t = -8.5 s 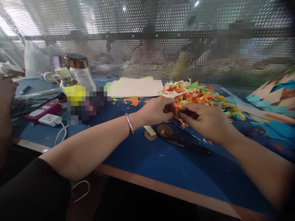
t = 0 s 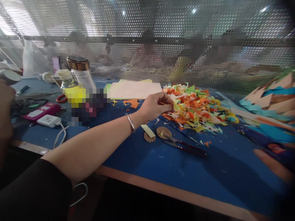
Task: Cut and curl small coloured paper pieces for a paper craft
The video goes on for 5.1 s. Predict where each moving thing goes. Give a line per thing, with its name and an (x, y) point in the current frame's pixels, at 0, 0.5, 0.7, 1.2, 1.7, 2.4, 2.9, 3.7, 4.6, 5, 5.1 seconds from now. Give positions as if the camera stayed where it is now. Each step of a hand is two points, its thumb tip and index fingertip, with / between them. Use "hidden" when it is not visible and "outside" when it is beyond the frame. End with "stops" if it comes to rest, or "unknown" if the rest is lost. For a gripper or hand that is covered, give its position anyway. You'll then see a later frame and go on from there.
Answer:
small yellow-green paper petal: (175, 107) (176, 105) (175, 105) (172, 103) (172, 104) (179, 117) (181, 121) (181, 114) (181, 108) stops
tiny yellow paper curl: (162, 134) (162, 134) (162, 134) (162, 134) (163, 133) (187, 113) (185, 115) (186, 111) stops
left hand: (173, 109)/(170, 104) (172, 106)/(168, 101) (172, 106)/(169, 103) (169, 104)/(166, 101) (169, 105)/(166, 103) (179, 119)/(176, 114) (180, 123)/(178, 118) (178, 115)/(175, 112) (173, 113)/(175, 113) stops

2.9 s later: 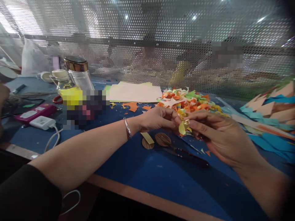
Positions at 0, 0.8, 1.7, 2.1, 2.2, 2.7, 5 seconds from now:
small yellow-green paper petal: (182, 128) (182, 121) (182, 114) (182, 114) (182, 114) (172, 116) hidden
left hand: (181, 130)/(179, 125) (179, 121)/(176, 118) (174, 118)/(176, 119) (174, 119)/(175, 118) (174, 118)/(175, 117) (168, 116)/(168, 116) (179, 156)/(190, 157)
right hand: (186, 123)/(185, 122) (187, 119)/(185, 117) (185, 119)/(186, 117) (187, 118)/(187, 117) (187, 118)/(187, 117) (177, 126)/(178, 125) (173, 139)/(172, 144)

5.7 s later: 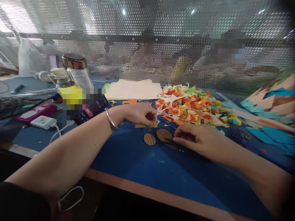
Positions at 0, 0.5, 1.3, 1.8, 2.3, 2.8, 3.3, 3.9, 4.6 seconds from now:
dark-handled thread snips: (183, 148) (185, 149) (184, 137) (196, 129) (196, 128) (197, 124) hidden hidden (193, 123)
pale yellow paper strip: (145, 125) (156, 108) (162, 113) (171, 121) (172, 116) (174, 110) (192, 132) (184, 122) (184, 119)
left hand: (152, 127)/(152, 125) (158, 113)/(157, 113) (164, 115)/(165, 109) (173, 127)/(174, 108) (177, 127)/(175, 109) (189, 119)/(177, 119) (205, 135)/(191, 136) (185, 121)/(172, 131) (190, 120)/(182, 127)
right hand: (172, 138)/(176, 143) (173, 145)/(178, 147) (177, 135)/(189, 140) (177, 124)/(182, 123) (177, 126)/(182, 130) (176, 125)/(182, 128) (173, 131)/(180, 132) (172, 131)/(180, 128) (175, 128)/(177, 121)

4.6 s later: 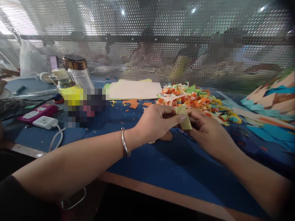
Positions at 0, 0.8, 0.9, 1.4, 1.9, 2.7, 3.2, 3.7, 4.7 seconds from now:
pale yellow paper strip: (183, 117) (184, 117) (184, 118) (182, 116) (181, 116) (178, 113) stops
left hand: (190, 118)/(182, 125) (191, 119)/(184, 125) (191, 119)/(184, 126) (188, 118)/(182, 124) (187, 118)/(181, 123) (182, 114)/(180, 119) (181, 115)/(181, 118) (183, 116)/(179, 120) (182, 114)/(181, 118)
right hand: (174, 127)/(176, 120) (175, 125)/(176, 117) (175, 125)/(177, 118) (175, 124)/(175, 117) (175, 125)/(177, 117) (178, 122)/(179, 117) (176, 120)/(174, 116) stops

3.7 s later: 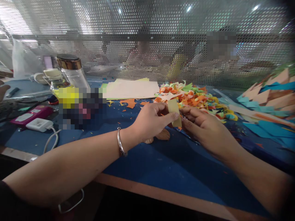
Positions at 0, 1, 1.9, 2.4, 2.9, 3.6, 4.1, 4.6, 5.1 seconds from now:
dark-handled thread snips: (185, 117) (185, 117) (185, 117) (183, 112) (181, 114) stops
pale yellow paper strip: (175, 113) (174, 112) (172, 112) (165, 107) (163, 103) (165, 104) stops
left hand: (179, 115)/(176, 119) (178, 113)/(178, 117) (177, 113)/(177, 116) (170, 108)/(170, 109) (169, 106)/(171, 107) (171, 107)/(173, 108) stops
right hand: (173, 120)/(172, 117) (173, 119)/(173, 117) (173, 121)/(175, 117) (179, 114)/(177, 115) (175, 117)/(176, 123) (175, 118)/(179, 126) (176, 118)/(178, 127) (176, 118)/(179, 128) (178, 118)/(183, 131)

